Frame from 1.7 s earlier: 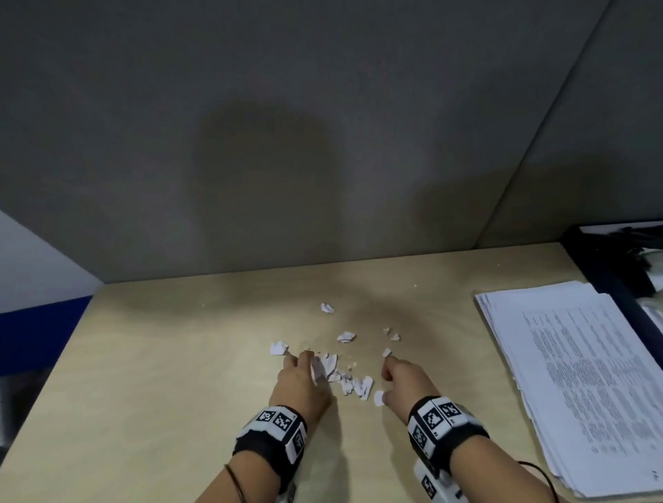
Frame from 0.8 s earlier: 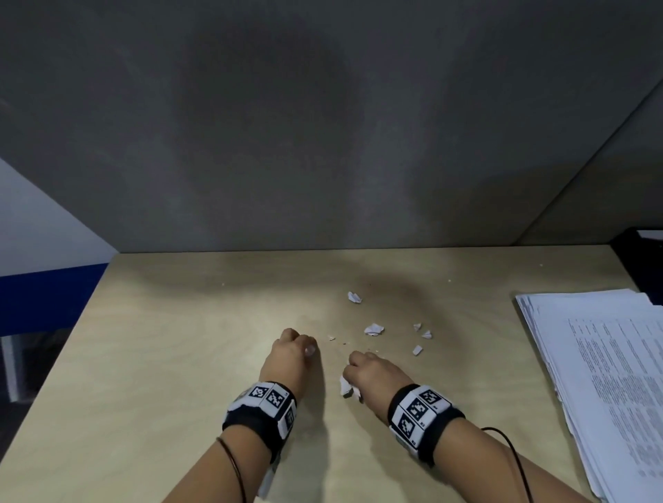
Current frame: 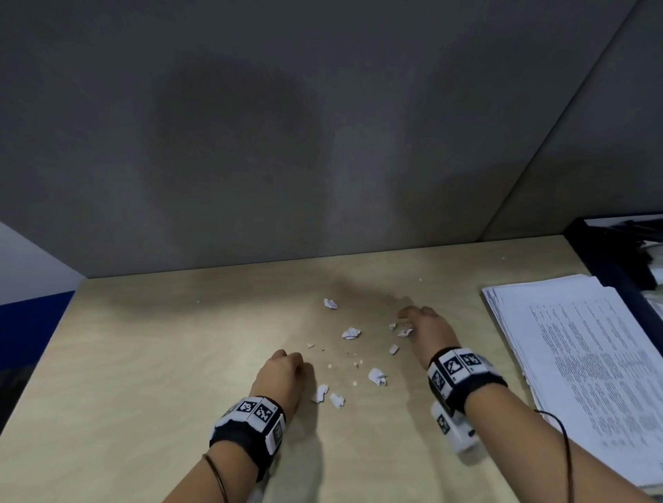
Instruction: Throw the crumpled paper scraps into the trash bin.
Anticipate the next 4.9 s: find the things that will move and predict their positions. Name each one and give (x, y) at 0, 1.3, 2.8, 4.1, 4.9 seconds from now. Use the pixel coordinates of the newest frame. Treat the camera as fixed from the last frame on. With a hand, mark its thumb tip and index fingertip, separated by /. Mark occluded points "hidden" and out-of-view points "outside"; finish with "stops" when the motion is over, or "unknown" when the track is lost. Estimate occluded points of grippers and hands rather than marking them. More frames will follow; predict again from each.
bunch of white paper scraps: hidden (331, 302) (346, 317) (335, 390) (304, 384)
bunch of white paper scraps: (405, 331) (388, 334) hidden (345, 372) (328, 377)
left hand: (300, 362)/(297, 371) (325, 302)/(327, 289) (337, 329)/(351, 303) (334, 391)/(339, 384) (306, 381)/(305, 379)
right hand: (416, 332)/(400, 314) (398, 331)/(383, 328) (395, 345)/(379, 337) (358, 374)/(344, 375) (339, 371)/(328, 370)

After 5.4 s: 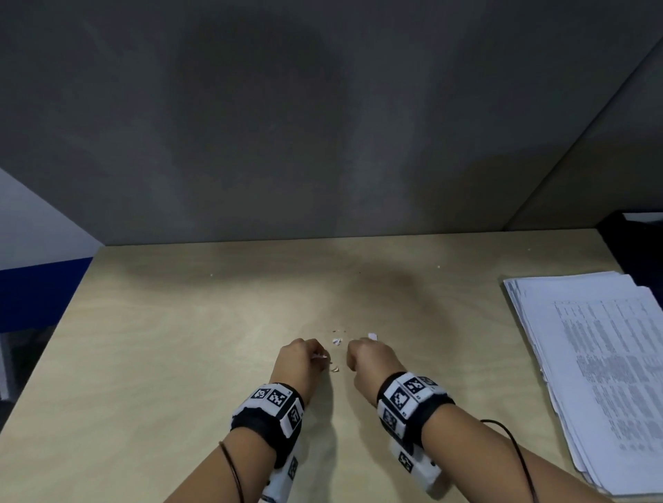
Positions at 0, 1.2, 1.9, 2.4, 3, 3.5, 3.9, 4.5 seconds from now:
bunch of white paper scraps: (322, 357) (373, 366) (491, 364) outside outside outside hidden hidden
bunch of white paper scraps: (371, 338) (397, 329) (534, 366) outside outside hidden hidden hidden
left hand: (323, 357)/(324, 356) (369, 365)/(370, 361) (489, 370)/(501, 374) outside outside outside outside (647, 394)/(622, 400)
right hand: (369, 364)/(348, 365) (403, 320)/(398, 313) (532, 370)/(528, 369) outside outside outside outside outside

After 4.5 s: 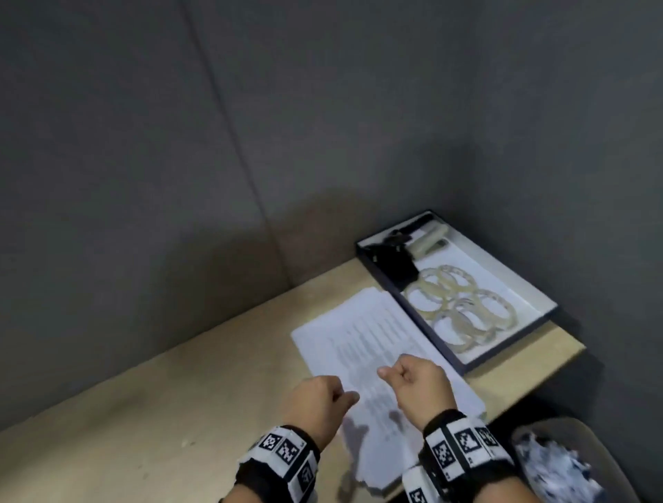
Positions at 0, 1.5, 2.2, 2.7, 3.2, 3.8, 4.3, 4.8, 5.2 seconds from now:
tiny white paper bits: (186, 443) (186, 443) (186, 443) (186, 443) (186, 443) (186, 443) outside outside outside
left hand: (356, 392)/(337, 408) outside outside outside outside outside outside outside outside
right hand: (382, 369)/(397, 387) (191, 464)/(165, 430) (181, 472)/(149, 453) (233, 376)/(234, 359) (181, 489)/(141, 468) outside/(143, 497) outside outside outside

